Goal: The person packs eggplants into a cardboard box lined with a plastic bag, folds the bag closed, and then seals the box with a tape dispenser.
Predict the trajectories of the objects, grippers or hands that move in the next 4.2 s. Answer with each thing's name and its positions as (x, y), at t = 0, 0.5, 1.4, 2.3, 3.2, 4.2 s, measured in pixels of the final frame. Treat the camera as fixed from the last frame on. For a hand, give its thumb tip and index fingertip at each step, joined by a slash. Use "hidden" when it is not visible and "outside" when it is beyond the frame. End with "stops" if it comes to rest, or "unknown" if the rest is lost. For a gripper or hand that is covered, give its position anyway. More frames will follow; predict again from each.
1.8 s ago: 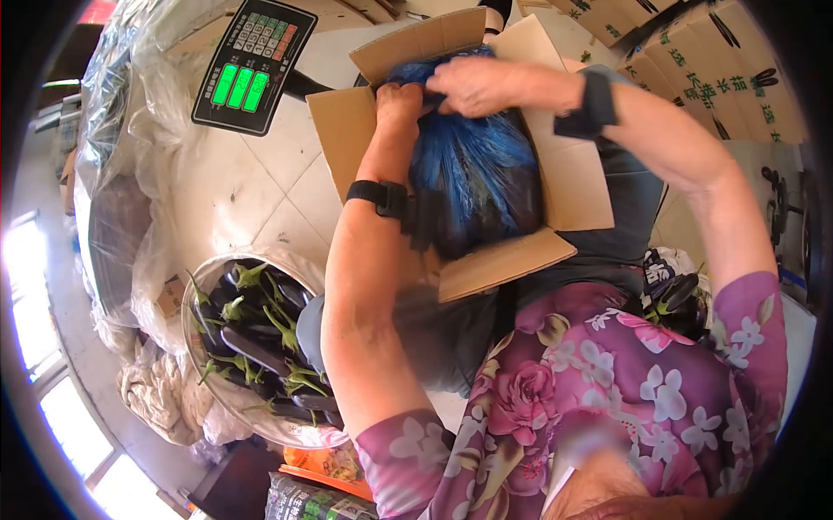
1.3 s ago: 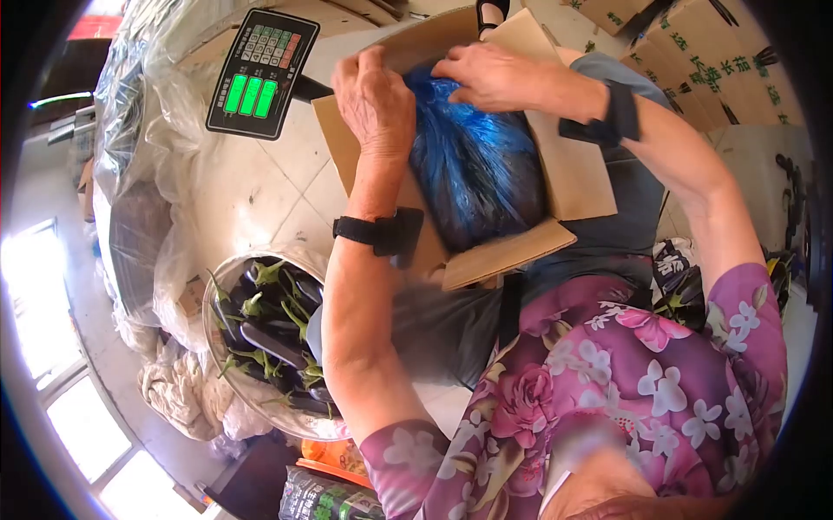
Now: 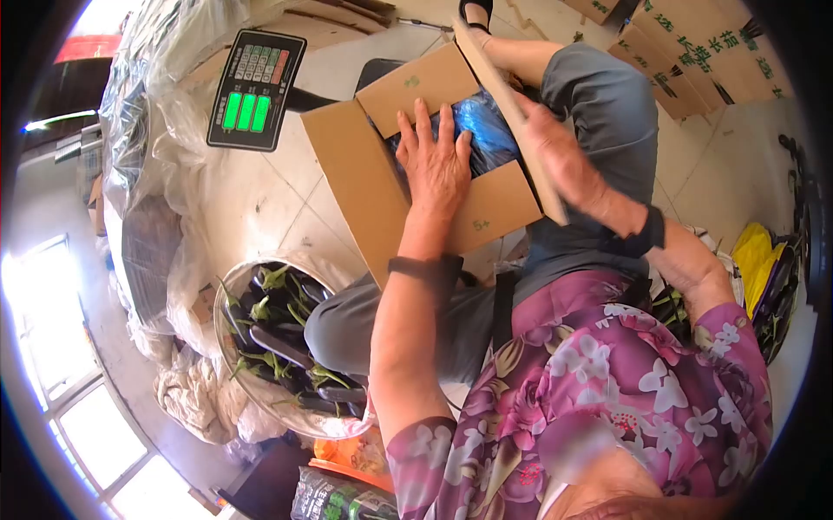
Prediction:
blue plastic liner bag: (482, 133) (473, 138) (461, 146) (486, 180) (490, 181) (506, 202)
left hand: (464, 136)/(443, 105) (445, 126)/(437, 100) (425, 116)/(417, 91) (461, 231)/(451, 192) (468, 315)/(469, 300) (457, 190)/(453, 166)
right hand: (526, 127)/(509, 94) (465, 186)/(453, 142) (463, 110)/(454, 93) (619, 246)/(612, 237) (608, 56)/(605, 60) (637, 247)/(624, 237)

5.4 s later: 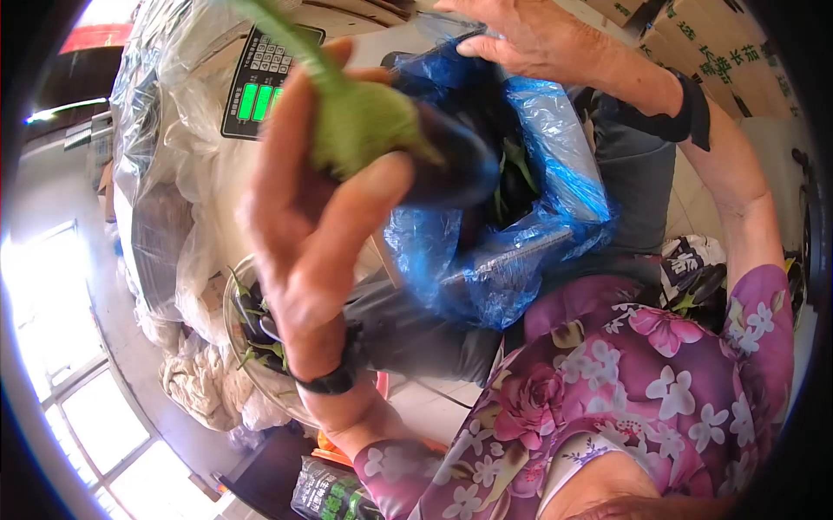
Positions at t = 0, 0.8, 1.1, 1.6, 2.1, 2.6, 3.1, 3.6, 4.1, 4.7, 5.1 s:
blue plastic liner bag: (508, 195) (493, 212) stops
eggplant with long green stem: (406, 143) (431, 171) (429, 183) (422, 170) (392, 164) (373, 168) (366, 172) (380, 164) (404, 169) (402, 168) (406, 174)
dark purple eggplant: (495, 114) (485, 142) (486, 136) (478, 121) (586, 65) (372, 142) (382, 143) (435, 103) (426, 109) (491, 133) (490, 128)
left hand: (389, 161)/(336, 55) (429, 164)/(395, 106) (432, 172)/(401, 125) (413, 163)/(372, 117) (384, 160)/(340, 114) (360, 164)/(321, 121) (354, 169)/(308, 123) (370, 161)/(325, 114) (400, 165)/(360, 116) (395, 163)/(355, 113) (405, 171)/(359, 116)
right hand: (469, 34)/(447, 1) (470, 117)/(472, 104) (476, 116)/(461, 112) (445, 103)/(458, 92) outside (502, 120)/outside (506, 128)/(419, 44) (497, 99)/outside (483, 120)/(450, 23) (466, 120)/(470, 59) (460, 106)/(475, 67)

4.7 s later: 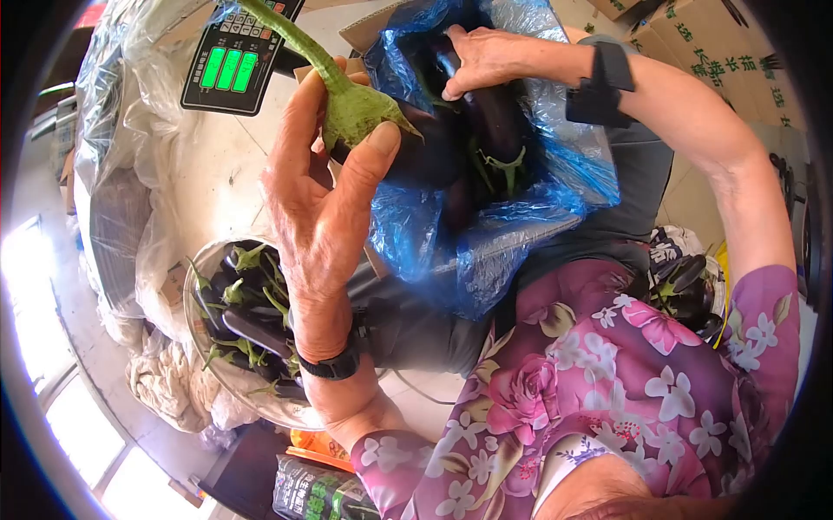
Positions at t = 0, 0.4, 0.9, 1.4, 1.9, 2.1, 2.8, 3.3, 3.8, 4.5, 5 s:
eggplant with long green stem: (393, 136) (399, 143) (432, 149) (479, 168) (506, 156) (509, 151) (507, 159) (499, 148) stops
dark purple eggplant: (488, 107) (482, 103) (456, 116) hidden hidden hidden hidden hidden hidden hidden (432, 100)
left hand: (387, 128)/(337, 70) (400, 139)/(344, 71) (437, 153)/(383, 80) (481, 134)/(453, 97) (503, 120)/(480, 107) (512, 113)/(483, 99) (465, 154)/(473, 112) (459, 153)/(464, 116) (459, 149)/(459, 109) (464, 151)/(454, 106) (385, 111)/(346, 74)
right hand: (451, 95)/(458, 32) (444, 81)/(460, 42) (418, 83)/(439, 66) (429, 93)/(439, 86) (437, 47)/(438, 71) (430, 47)/(443, 67) (462, 64)/(470, 65) (456, 70)/(459, 67) (444, 81)/(444, 75) (440, 65)/(432, 51) outside

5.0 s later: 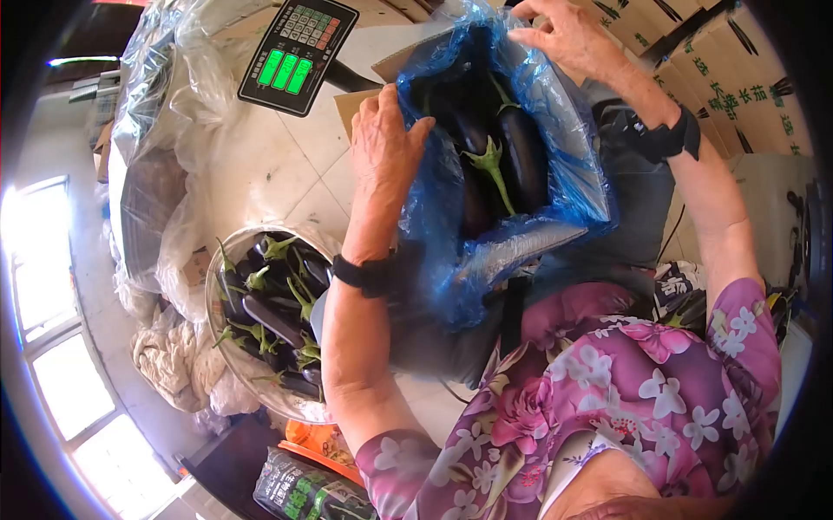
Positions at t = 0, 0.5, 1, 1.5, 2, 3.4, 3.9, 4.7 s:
blue plastic liner bag: (501, 188) (507, 177) (515, 166) (507, 187) (518, 201) (474, 135) (476, 147) (481, 155)
left hand: (428, 122)/(397, 87) (470, 171)/(478, 163) (481, 184)/(465, 142) (443, 306)/(448, 270) (451, 245)/(439, 249) (443, 82)/(441, 79) (405, 72)/(406, 67) (461, 110)/(453, 89)
right hand: (516, 32)/(520, 13) (528, 128)/(528, 116) (584, 138)/(586, 122) (609, 171)/(605, 129) (612, 250)/(612, 251) (487, 73)/(485, 55) (442, 109)/(445, 105) (520, 201)/(503, 156)

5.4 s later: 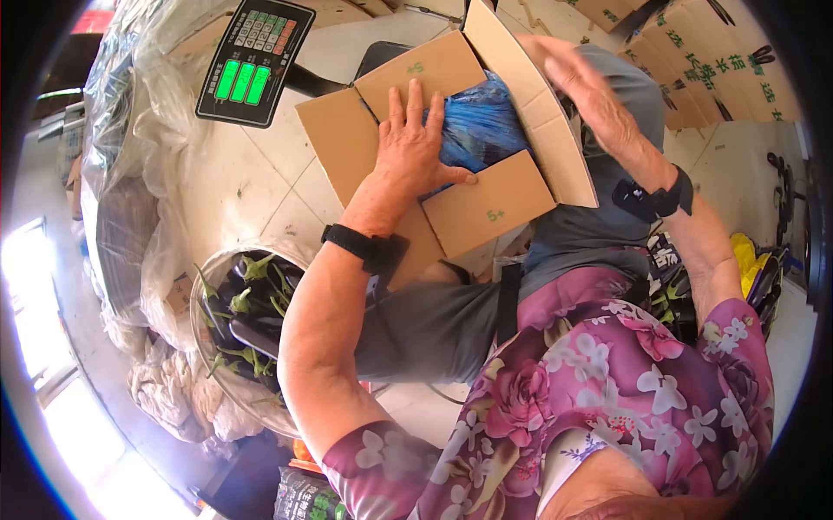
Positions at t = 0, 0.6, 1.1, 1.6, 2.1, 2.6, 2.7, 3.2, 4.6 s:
cardboard box: (449, 149) (438, 152) (446, 142) (436, 145) (429, 126) (421, 112) (422, 113) (417, 108) (443, 134)
left hand: (466, 180)/(437, 95) (356, 111)/(320, 99) (454, 139)/(412, 99) (430, 111)/(381, 87) (450, 145)/(396, 111) (447, 116)/(407, 91) (446, 119)/(410, 94) (437, 143)/(421, 115) (436, 124)/(411, 61)
right hand: (529, 93)/(520, 58) (470, 161)/(482, 91) (479, 151)/(496, 88) (451, 128)/(479, 73) (432, 91)/(453, 39) (543, 68)/(518, 40) (551, 55)/(526, 26) (534, 22)/(521, 1) (432, 67)/(416, 34)

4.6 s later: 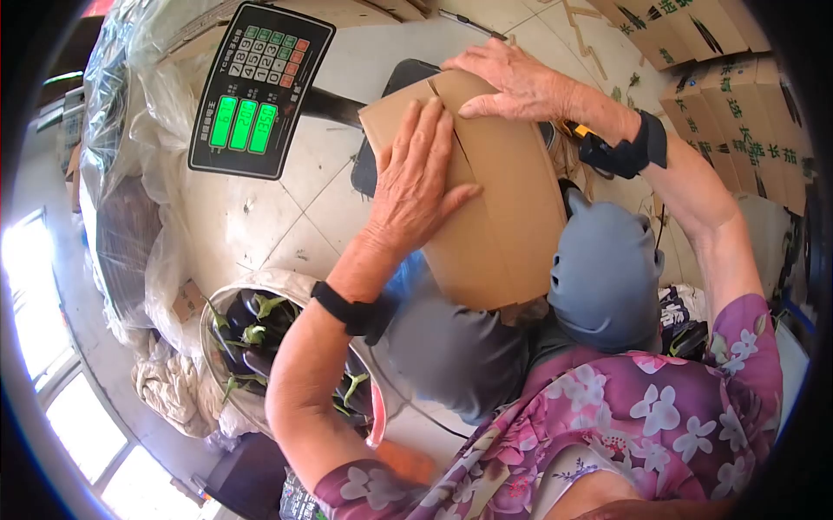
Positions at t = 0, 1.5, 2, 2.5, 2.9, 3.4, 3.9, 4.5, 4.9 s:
cardboard box: (475, 188) (453, 168) stops
yellow tape dispenser: (577, 133) (652, 112) (718, 153) (663, 155) (586, 158) (486, 152) (476, 154) (477, 161) (489, 163)
small brown cardboard scrap: hidden (594, 127) (593, 88) hidden hidden hidden hidden hidden hidden
left hand: (470, 182)/(448, 109) (621, 169)/(589, 47) (594, 115)/(589, 88) (654, 147)/(623, 162) (497, 157)/(500, 183) (306, 219)/(315, 223) (352, 195)/(361, 209) (415, 180)/(410, 190) (397, 157)/(393, 151)
right hand: (467, 109)/(449, 64) (658, 166)/(671, 91) (713, 204)/(735, 139) (674, 199)/(697, 128) (612, 205)/(608, 125) (523, 187)/(475, 129) (508, 182)/(460, 133) (508, 189)/(460, 137) (512, 181)/(468, 131)

